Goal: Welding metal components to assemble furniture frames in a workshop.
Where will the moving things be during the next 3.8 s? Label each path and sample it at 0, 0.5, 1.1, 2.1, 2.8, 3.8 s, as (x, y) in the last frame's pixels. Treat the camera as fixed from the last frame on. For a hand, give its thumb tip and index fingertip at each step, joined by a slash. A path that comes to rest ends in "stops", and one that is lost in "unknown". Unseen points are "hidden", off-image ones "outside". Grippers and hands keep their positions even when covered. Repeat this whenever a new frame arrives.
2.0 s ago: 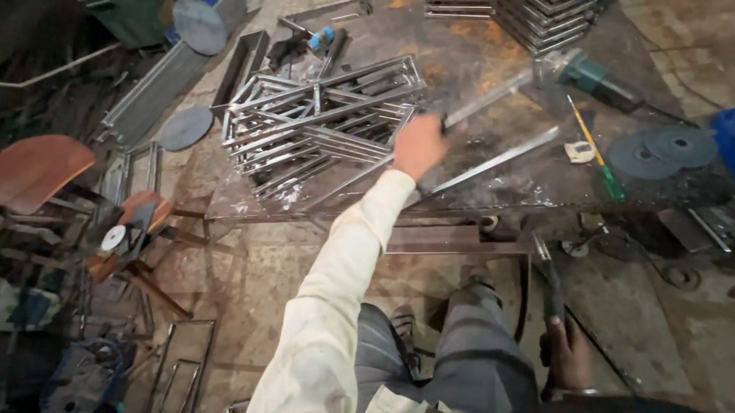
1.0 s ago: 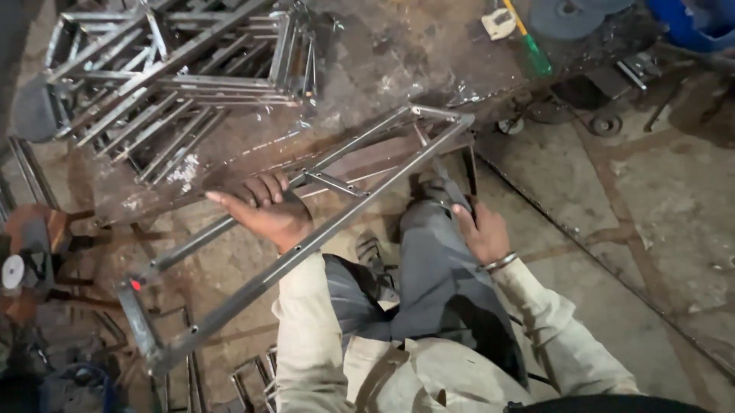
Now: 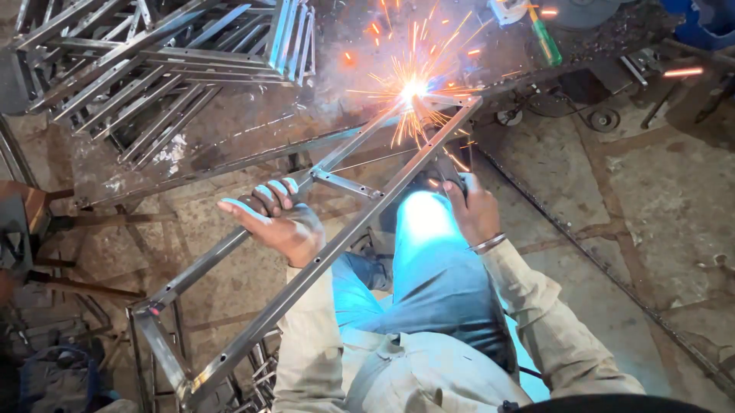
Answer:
MIG welding torch: (444, 168) (445, 164) (443, 167) (449, 174) (451, 187) (458, 170)
rectangular steel tube frame with crossbar: (341, 186) (341, 187) (339, 187) (344, 189) (210, 79) (555, 170)
left hand: (216, 210)/(259, 218) (211, 211)/(256, 220) (212, 211)/(255, 219) (220, 210)/(259, 216) (165, 88)/(173, 87) (637, 243)/(613, 239)
right hand: (448, 182)/(458, 179) (449, 184)/(459, 178) (446, 186)/(459, 178) (451, 192)/(462, 187) (457, 206)/(466, 198) (457, 195)/(472, 188)

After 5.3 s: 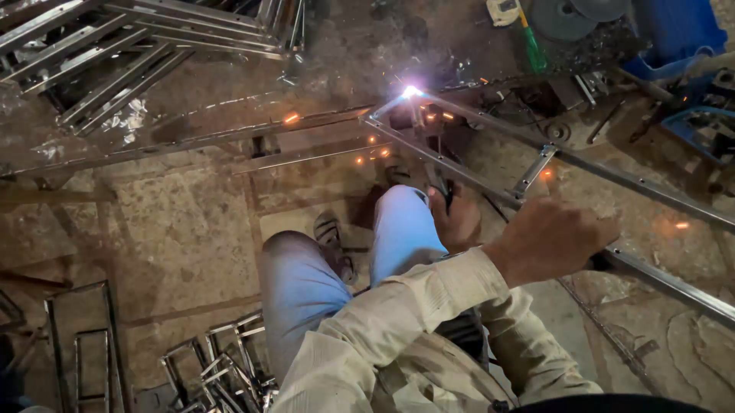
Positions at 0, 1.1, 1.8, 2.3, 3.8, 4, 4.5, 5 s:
MIG welding torch: (434, 170) (440, 191) (441, 232) hidden (442, 219) (439, 218) (445, 213) (435, 224)
rectangular steel tube frame with crossbar: (533, 173) (521, 167) outside outside hidden hidden hidden hidden
rectangular steel tube frame with crossbar: hidden hidden hidden hidden (115, 118) (188, 144) (209, 142) (164, 106)
left hand: (600, 242)/(587, 237) (601, 223)/(588, 211) outside outside (109, 128)/(71, 139) (159, 127)/(128, 127) (195, 130)/(169, 123) (167, 98)/(190, 90)
right hand: (431, 191)/(443, 184) (442, 210)/(451, 207) (444, 243)/(447, 251) (423, 246)/(435, 249) (445, 231)/(443, 244) (441, 234)/(439, 246) (446, 236)/(443, 247) (440, 241)/(435, 247)

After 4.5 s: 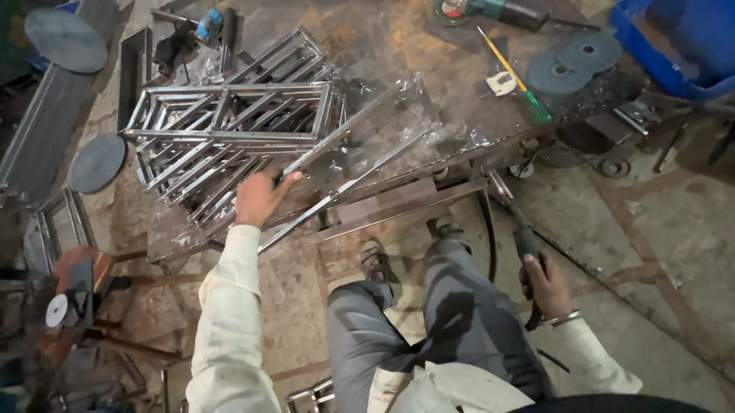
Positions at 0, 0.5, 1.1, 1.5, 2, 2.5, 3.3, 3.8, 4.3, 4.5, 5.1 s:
MIG welding torch: (524, 235) (514, 246) (531, 241) (524, 240) (518, 203) (518, 192) (514, 190) stops
rectangular steel tube frame with crossbar: (312, 184) (302, 150) (361, 159) (356, 152) (386, 144) stops
left hand: (300, 178)/(280, 176) (293, 148)/(304, 143) (350, 134)/(352, 131) (348, 132)/(351, 130) (486, 185)/(452, 170) (521, 187)/(469, 179) (520, 184)/(465, 190) (521, 180)/(463, 180) (515, 180)/(458, 188) (515, 180)/(459, 183) (514, 181)/(457, 181)
right hand: (528, 257)/(525, 270) (522, 263)/(517, 271) (537, 260)/(531, 267) (530, 256)/(526, 262) (525, 226)/(522, 233) (521, 214)/(517, 223) (517, 209)/(510, 209) (516, 207)/(508, 213) (510, 205)/(505, 206) stops

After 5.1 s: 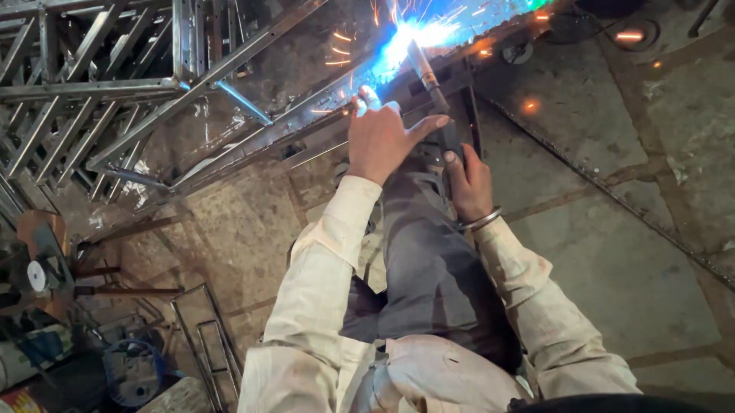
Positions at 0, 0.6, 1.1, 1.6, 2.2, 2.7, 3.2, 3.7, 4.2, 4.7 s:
MIG welding torch: (449, 130) (452, 130) (450, 128) (448, 125) (450, 100) (447, 91) stops
left hand: (445, 123)/(387, 125) (447, 123)/(388, 121) (444, 122)/(389, 126) (439, 120)/(387, 124) (441, 125)/(407, 127) (440, 127)/(416, 122) (440, 125)/(409, 134) (436, 120)/(410, 132) stops
right hand: (449, 152)/(449, 149) (453, 153)/(452, 151) (450, 151)/(455, 161) (450, 148)/(458, 148) (452, 143)/(459, 133) (448, 131)/(451, 124) (448, 128)/(452, 130) (442, 126)/(440, 125) (442, 129)/(441, 128) (445, 128)/(446, 122)

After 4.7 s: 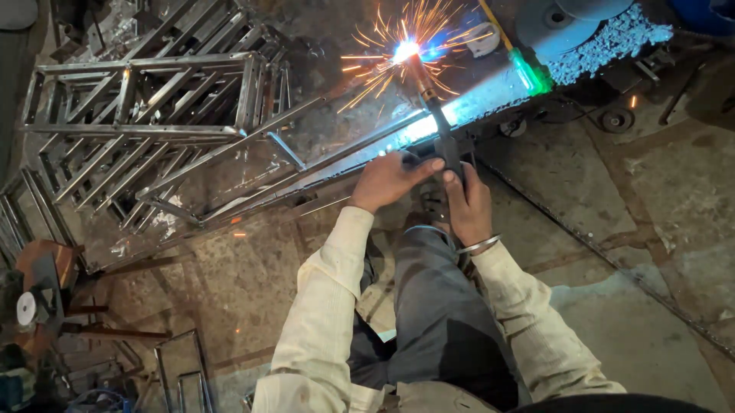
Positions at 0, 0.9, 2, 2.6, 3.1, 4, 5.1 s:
MIG welding torch: (448, 141) (456, 140) (317, 158) (276, 158) (282, 155) (280, 152) (286, 149)
left hand: (443, 168)/(415, 171) (447, 170)/(419, 163) (307, 176)/(326, 169) (316, 166)/(330, 146) (284, 170)/(305, 140) (289, 164)/(303, 138) (300, 158)/(298, 134)
right hand: (449, 173)/(449, 168) (455, 173)/(457, 165) (334, 182)/(355, 181) (287, 189)/(299, 163) (292, 185)/(303, 159) (290, 182)/(301, 156) (296, 179)/(308, 154)

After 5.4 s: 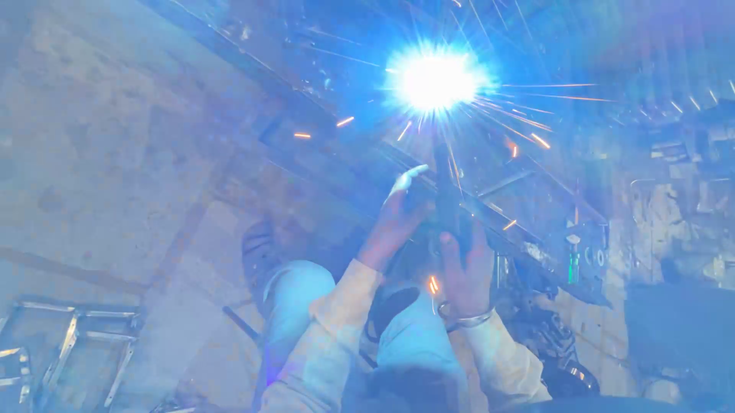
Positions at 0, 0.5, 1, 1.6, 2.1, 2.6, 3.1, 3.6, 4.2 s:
MIG welding torch: (447, 193) (445, 192) (444, 192) (443, 195) (413, 207) stops
left hand: (432, 205)/(425, 167) (434, 202)/(424, 167) (437, 200)/(426, 167) (433, 207)/(411, 169) (404, 209)/(413, 174) (409, 198)/(421, 181) (394, 204)/(418, 169) (404, 202)/(426, 179) (405, 200)/(428, 177)
right hand: (445, 234)/(456, 211) (441, 234)/(450, 222) (443, 230)/(454, 212) (445, 235)/(452, 218) (420, 245)/(433, 222) stops

